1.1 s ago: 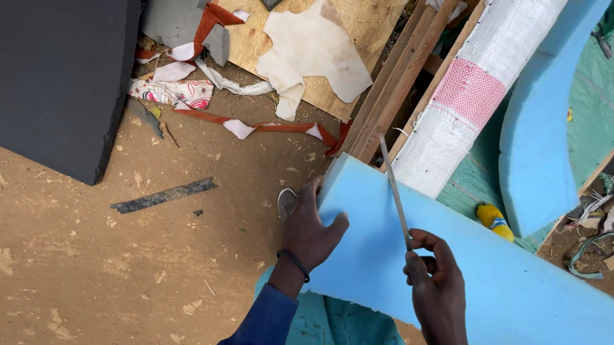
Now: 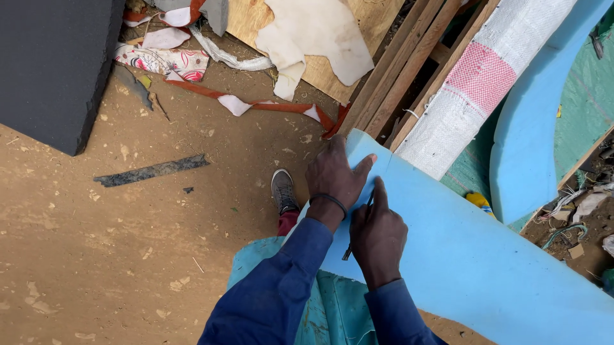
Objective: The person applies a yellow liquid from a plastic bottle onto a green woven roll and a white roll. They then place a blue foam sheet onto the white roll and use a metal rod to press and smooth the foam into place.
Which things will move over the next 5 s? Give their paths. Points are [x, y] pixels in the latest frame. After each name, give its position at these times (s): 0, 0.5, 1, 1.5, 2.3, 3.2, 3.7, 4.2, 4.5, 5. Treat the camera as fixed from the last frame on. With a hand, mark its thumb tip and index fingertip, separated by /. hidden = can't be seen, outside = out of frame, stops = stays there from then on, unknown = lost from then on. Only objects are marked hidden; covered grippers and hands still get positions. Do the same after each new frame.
thin metal hacksaw blade: [361, 222] [338, 278] [378, 231] [417, 186] [361, 143] [360, 161] [376, 173] [447, 194] [466, 225] [483, 238]
large blue foam sheet: [470, 264] [467, 262] [467, 262] [467, 262] [440, 237] [458, 254] [459, 263] [444, 250] [445, 244] [450, 247]
small blue foam strip: [343, 192] [344, 196] [327, 192] [197, 71] [197, 71] [197, 71] [197, 71] hidden hidden hidden
left hand: [372, 158]/[344, 150] [361, 154]/[335, 148] [337, 145]/[308, 138] [222, 161]/[176, 168] [345, 237]/[329, 222] [401, 230]/[348, 228] [413, 242]/[361, 260] [458, 257]/[412, 284] [496, 292]/[443, 305] [533, 311]/[473, 318]
right hand: [364, 222]/[375, 190] [342, 269]/[355, 234] unknown

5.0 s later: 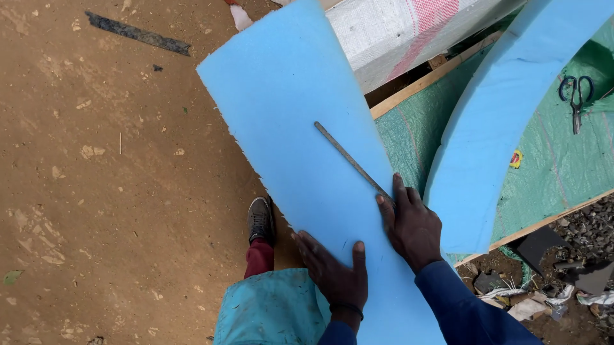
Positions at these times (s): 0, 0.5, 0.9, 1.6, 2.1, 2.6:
thin metal hacksaw blade: [354, 163] [378, 188] [410, 221] [433, 258] [428, 272] [443, 313]
large blue foam sheet: [326, 177] [325, 194] [339, 210] [378, 259] [387, 300] [392, 307]
left hand: [356, 240]/[298, 231] [377, 268]/[314, 253] [407, 312]/[337, 291] outside/[366, 330] outside outside
right hand: [381, 199]/[397, 176] [402, 230]/[410, 210] [422, 266]/[424, 250] [446, 304]/[441, 293] [448, 319]/[450, 297] outside/[463, 332]

